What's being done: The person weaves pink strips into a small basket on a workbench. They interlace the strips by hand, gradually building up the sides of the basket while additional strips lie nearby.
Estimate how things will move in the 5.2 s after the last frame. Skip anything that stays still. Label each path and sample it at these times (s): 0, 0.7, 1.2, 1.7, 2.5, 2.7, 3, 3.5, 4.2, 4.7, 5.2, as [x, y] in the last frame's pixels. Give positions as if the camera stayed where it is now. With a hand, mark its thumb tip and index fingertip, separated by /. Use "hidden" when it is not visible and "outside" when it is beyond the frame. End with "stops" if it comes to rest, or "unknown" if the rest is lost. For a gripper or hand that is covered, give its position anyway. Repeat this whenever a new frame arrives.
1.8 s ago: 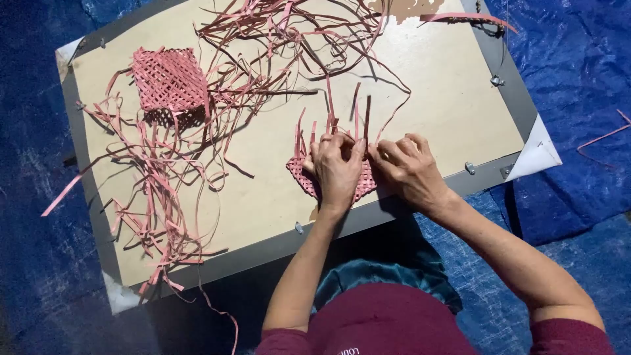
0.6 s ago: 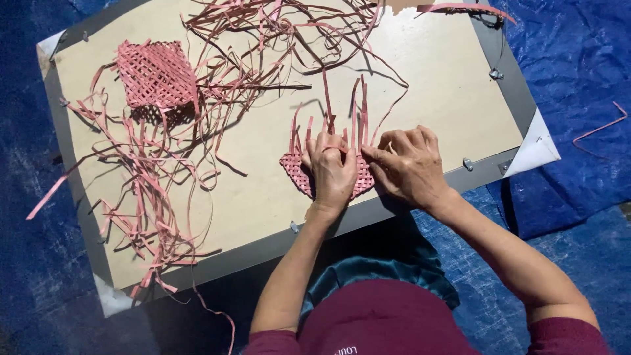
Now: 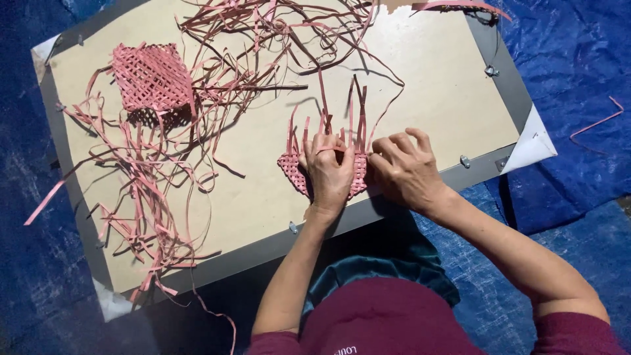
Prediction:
left hand: [350, 146]/[345, 149] [330, 158]/[346, 127] [340, 144]/[345, 121] [354, 132]/[345, 132] [348, 129]/[348, 131] [351, 134]/[348, 135] [350, 142]/[346, 140] [334, 138]/[344, 132] [343, 142]/[339, 140] [338, 144]/[334, 144] [332, 147]/[331, 149]
right hand: [374, 159]/[375, 163] [359, 148]/[362, 148] [356, 144]/[362, 145] [359, 146]/[361, 144] [362, 146]/[363, 143] [362, 142]/[365, 141] [358, 145]/[363, 142] [360, 150]/[359, 142] [354, 170]/[351, 152] [357, 171]/[355, 151] [362, 171]/[361, 154]

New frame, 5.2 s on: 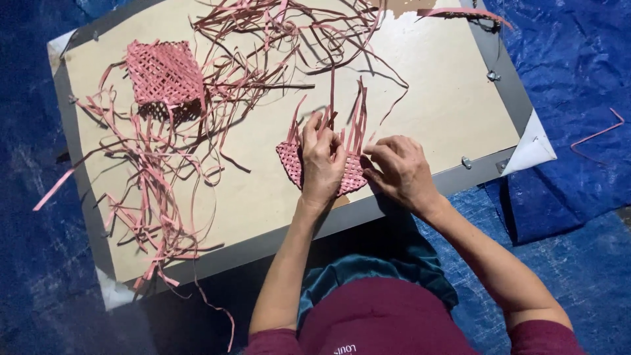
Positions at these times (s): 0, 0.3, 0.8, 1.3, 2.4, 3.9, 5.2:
partly woven pink basket with loose strip ends: [327, 167] [327, 169] [337, 178] [339, 176] [341, 176] [340, 182] [333, 185]
left hand: [338, 144]/[337, 146] [339, 145]/[337, 147] [337, 153]/[335, 151] [306, 150]/[314, 145] [324, 162]/[346, 155] [333, 166]/[338, 160] [306, 171]/[313, 161]
right hand: [366, 170]/[366, 152] [365, 165]/[365, 160] [370, 148]/[362, 149] [358, 154]/[349, 146] [368, 170]/[361, 151] [370, 168]/[361, 150] [347, 154]/[346, 149]

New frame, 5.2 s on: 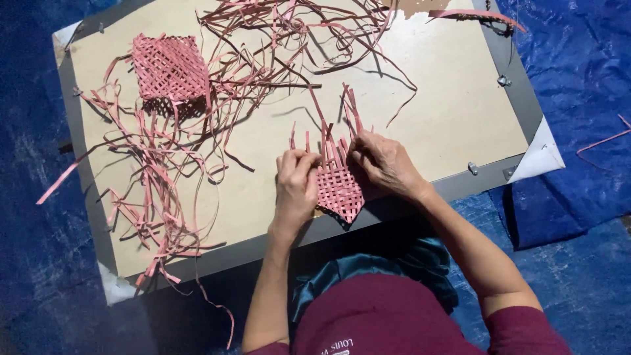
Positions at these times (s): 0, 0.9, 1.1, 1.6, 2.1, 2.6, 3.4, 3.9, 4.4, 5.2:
left hand: [310, 170]/[318, 160] [335, 178]/[325, 156] [336, 178]/[328, 156] [337, 177]/[329, 147] [333, 171]/[335, 156] [333, 171]/[332, 163] [329, 171]/[337, 158] [332, 171]/[339, 158] [332, 173]/[338, 161] [332, 171]/[333, 155]
right hand: [353, 154]/[352, 149] [367, 138]/[353, 130] [371, 136]/[358, 128] [352, 164]/[345, 155] [349, 156]/[336, 142] [340, 154]/[333, 144] [352, 143]/[343, 145] [357, 137]/[352, 141] [348, 149]/[347, 157] [353, 163]/[346, 142]

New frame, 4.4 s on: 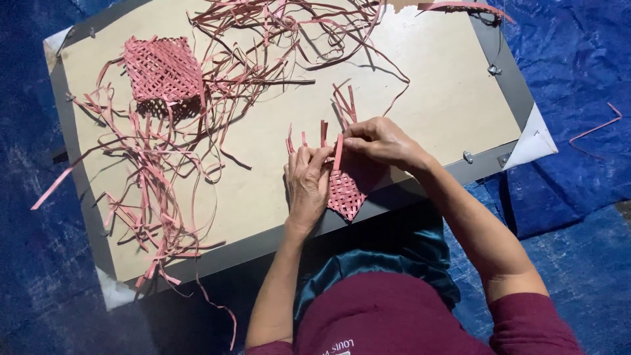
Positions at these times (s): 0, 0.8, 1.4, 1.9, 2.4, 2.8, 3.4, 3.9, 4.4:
left hand: [328, 168]/[334, 155] [329, 165]/[329, 150] [332, 166]/[331, 158] [331, 159]/[326, 165] [318, 169]/[325, 162] [316, 163]/[324, 159] [333, 166]/[329, 166] [330, 170]/[326, 170] [314, 170]/[315, 157]
right hand: [344, 142]/[343, 151] [349, 157]/[341, 136] [369, 172]/[364, 152] [367, 173]/[368, 152] [368, 169]/[363, 148] [367, 168]/[362, 149] [369, 170]/[367, 153] [365, 156]/[360, 148] [346, 163]/[337, 154]

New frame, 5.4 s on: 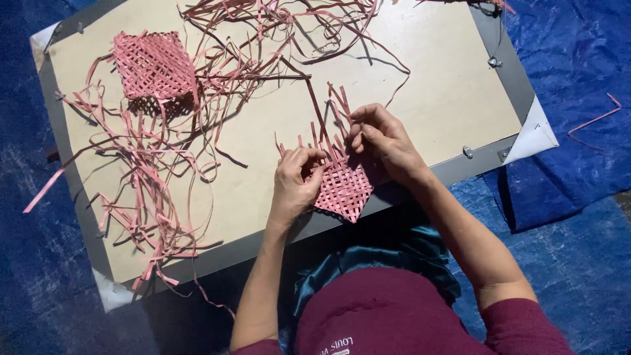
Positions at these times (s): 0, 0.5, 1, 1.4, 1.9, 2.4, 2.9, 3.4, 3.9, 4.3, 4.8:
left hand: [324, 170]/[325, 158] [330, 170]/[329, 163] [330, 170]/[329, 164] [330, 170]/[329, 163] [311, 161]/[327, 154] [313, 145]/[320, 131] [323, 158]/[323, 141] [336, 182]/[331, 170] [326, 166]/[321, 163] [328, 167]/[322, 166] [311, 170]/[325, 171]
right hand: [362, 125]/[352, 115] [380, 118]/[381, 105] [371, 122]/[367, 112] [346, 148]/[340, 137] [336, 171]/[326, 160] [332, 167]/[330, 157] [339, 163]/[337, 154] [335, 163]/[330, 158] [350, 162]/[347, 147] [349, 173]/[341, 158] [358, 137]/[351, 131]

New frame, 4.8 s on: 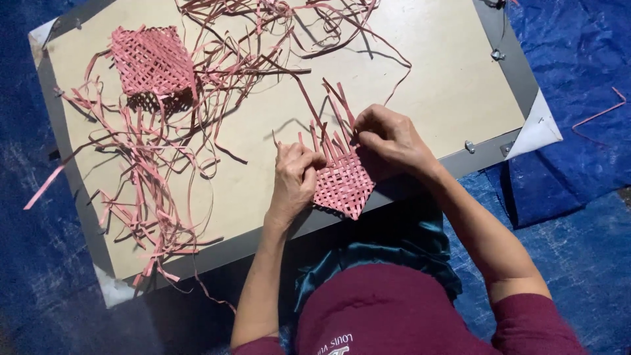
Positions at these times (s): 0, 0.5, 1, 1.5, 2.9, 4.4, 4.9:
left hand: [312, 167]/[325, 168] [310, 169]/[328, 168] [305, 168]/[325, 162] [292, 159]/[314, 148] [313, 172]/[317, 168] [303, 179]/[314, 177] [298, 184]/[289, 171]
right hand: [359, 134]/[352, 127] [388, 119]/[386, 109] [347, 147]/[339, 143] [326, 171]/[322, 164] [322, 163]/[325, 158] [332, 183]/[327, 170] [329, 184]/[325, 168]

